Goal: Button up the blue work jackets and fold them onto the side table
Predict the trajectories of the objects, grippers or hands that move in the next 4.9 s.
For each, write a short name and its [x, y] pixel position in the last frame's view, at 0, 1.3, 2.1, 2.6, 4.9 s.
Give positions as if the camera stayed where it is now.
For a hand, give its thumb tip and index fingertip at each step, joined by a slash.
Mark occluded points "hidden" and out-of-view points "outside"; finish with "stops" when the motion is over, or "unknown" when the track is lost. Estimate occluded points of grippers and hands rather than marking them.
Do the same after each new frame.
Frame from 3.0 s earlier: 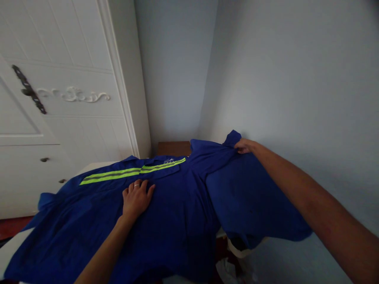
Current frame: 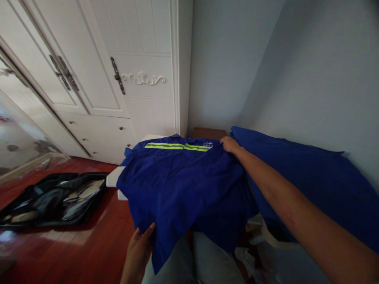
left hand: [157, 226]/[152, 221] [176, 247]/[174, 238] [191, 201]/[189, 188] [195, 191]/[192, 178] [144, 162]/[156, 157]
right hand: [222, 145]/[219, 144] [227, 187]/[230, 191] [223, 167]/[224, 159] [240, 170]/[232, 165] [186, 164]/[185, 152]

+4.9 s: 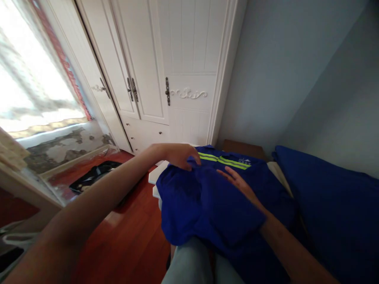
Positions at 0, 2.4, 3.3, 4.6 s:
blue work jacket with neon reflective stripes: [219, 201] [214, 199] [221, 211] [217, 204]
left hand: [190, 169]/[200, 166] [166, 166]/[168, 160] [189, 227]/[188, 226] [196, 224]/[191, 222]
right hand: [225, 179]/[222, 166] [192, 147]/[193, 149] [197, 174]/[200, 171] [213, 225]/[210, 214]

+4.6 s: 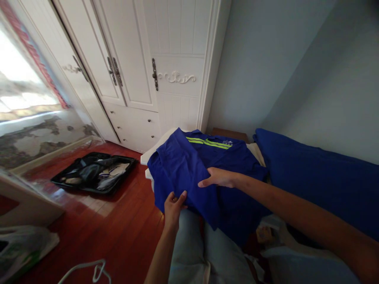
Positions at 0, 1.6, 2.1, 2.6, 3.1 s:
blue work jacket with neon reflective stripes: [204, 175] [199, 179] [204, 176] [202, 181] [205, 186]
left hand: [186, 193]/[182, 193] [140, 230]/[143, 220] [146, 229]/[152, 219] [140, 239]/[145, 219] [143, 241]/[147, 225]
right hand: [200, 188]/[198, 183] [203, 145]/[205, 138] [222, 248]/[219, 249] [229, 229]/[222, 228] [250, 265]/[255, 263]

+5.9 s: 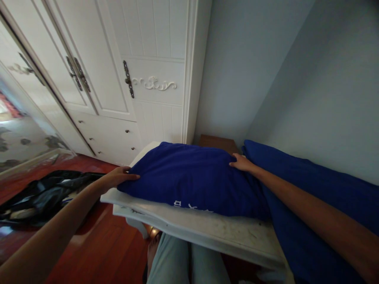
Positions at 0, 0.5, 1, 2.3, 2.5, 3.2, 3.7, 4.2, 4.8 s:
blue work jacket with neon reflective stripes: [189, 177] [178, 198] [185, 189] [182, 184] [180, 184] [183, 184] [185, 190] [181, 196] [180, 200]
left hand: [141, 175]/[139, 175] [133, 172]/[129, 166] [146, 156]/[142, 158] [151, 183]/[147, 170] [152, 163]/[150, 164] [153, 172]/[151, 160] [117, 223]/[138, 197] unknown
right hand: [227, 162]/[229, 156] [221, 167]/[223, 167] [222, 155]/[228, 162] [218, 168]/[220, 161] [216, 169]/[220, 157] [227, 189]/[233, 175] [230, 205]/[237, 194] [184, 165]/[189, 155] [213, 165]/[216, 160]

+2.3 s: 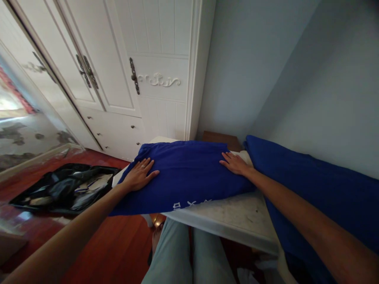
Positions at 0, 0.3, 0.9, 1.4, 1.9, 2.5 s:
blue work jacket with neon reflective stripes: [185, 175] [183, 174] [186, 175] [187, 180] [184, 186] [183, 189]
left hand: [157, 172]/[153, 162] [158, 155]/[155, 156] [159, 162]/[156, 153] [128, 205]/[145, 185] unknown
right hand: [219, 161]/[222, 155] [217, 162]/[222, 151] [227, 180]/[234, 168] [230, 194]/[237, 185] [187, 157]/[192, 149] [214, 158]/[218, 154]

